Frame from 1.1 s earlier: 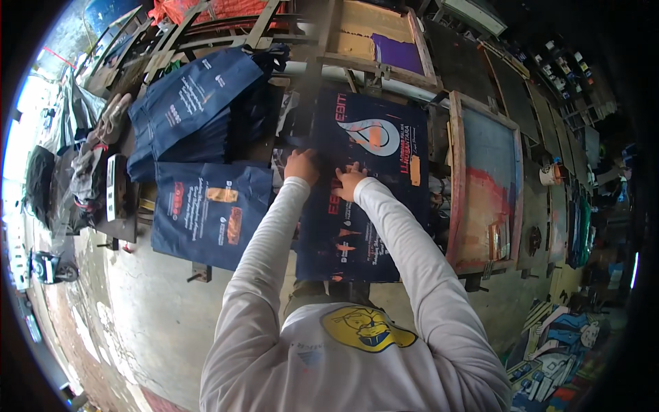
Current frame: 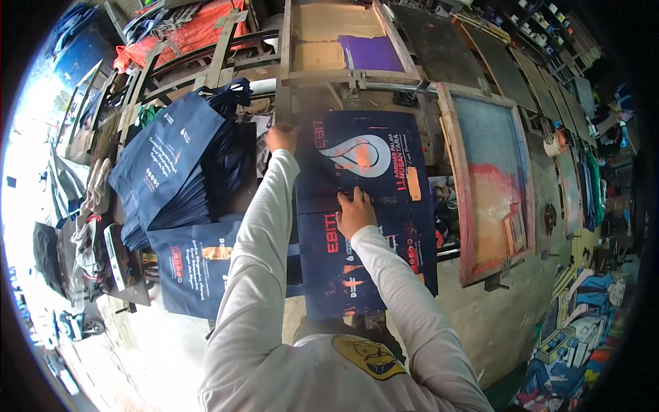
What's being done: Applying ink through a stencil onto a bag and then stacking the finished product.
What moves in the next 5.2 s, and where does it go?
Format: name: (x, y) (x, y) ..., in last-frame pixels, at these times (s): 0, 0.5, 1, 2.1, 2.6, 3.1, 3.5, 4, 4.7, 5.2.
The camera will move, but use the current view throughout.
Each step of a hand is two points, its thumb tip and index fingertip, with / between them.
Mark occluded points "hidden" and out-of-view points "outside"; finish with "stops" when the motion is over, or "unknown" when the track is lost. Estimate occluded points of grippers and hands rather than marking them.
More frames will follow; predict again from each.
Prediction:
left hand: (299, 127)/(289, 128) (323, 129)/(318, 113) (335, 139)/(328, 115) (325, 137)/(322, 115) (389, 162)/(395, 149) (378, 163)/(383, 147) (320, 184)/(318, 177) (316, 195)/(315, 176) (307, 216)/(308, 213) (310, 241)/(310, 230)
right hand: (341, 212)/(343, 193) (334, 205)/(341, 194) (366, 135)/(371, 121) (421, 192)/(423, 183) (421, 189)/(422, 182) (421, 185)/(419, 182) (423, 184)/(422, 181) (421, 180)/(422, 180) (426, 186)/(425, 180) (439, 281)/(440, 273)

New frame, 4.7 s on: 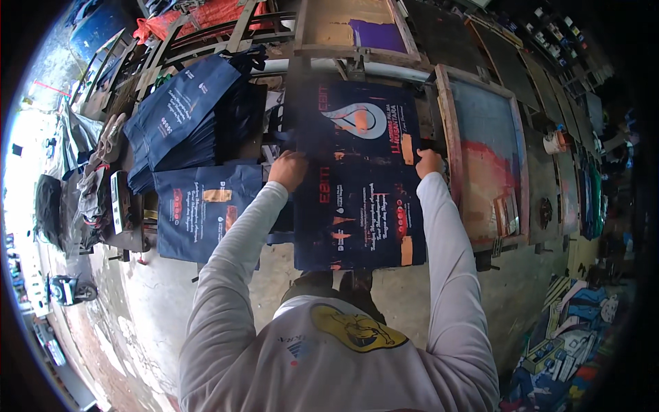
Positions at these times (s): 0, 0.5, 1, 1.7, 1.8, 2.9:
left hand: (305, 168)/(306, 166) (304, 189)/(306, 178) (411, 281)/(417, 279) (481, 330)/(484, 325) (482, 327)/(484, 323) (559, 297)/(556, 296)
right hand: (420, 156)/(420, 151) (428, 244)/(429, 237) (455, 324)/(456, 309) (495, 352)/(493, 351) (496, 349)/(494, 348) (538, 333)/(539, 328)

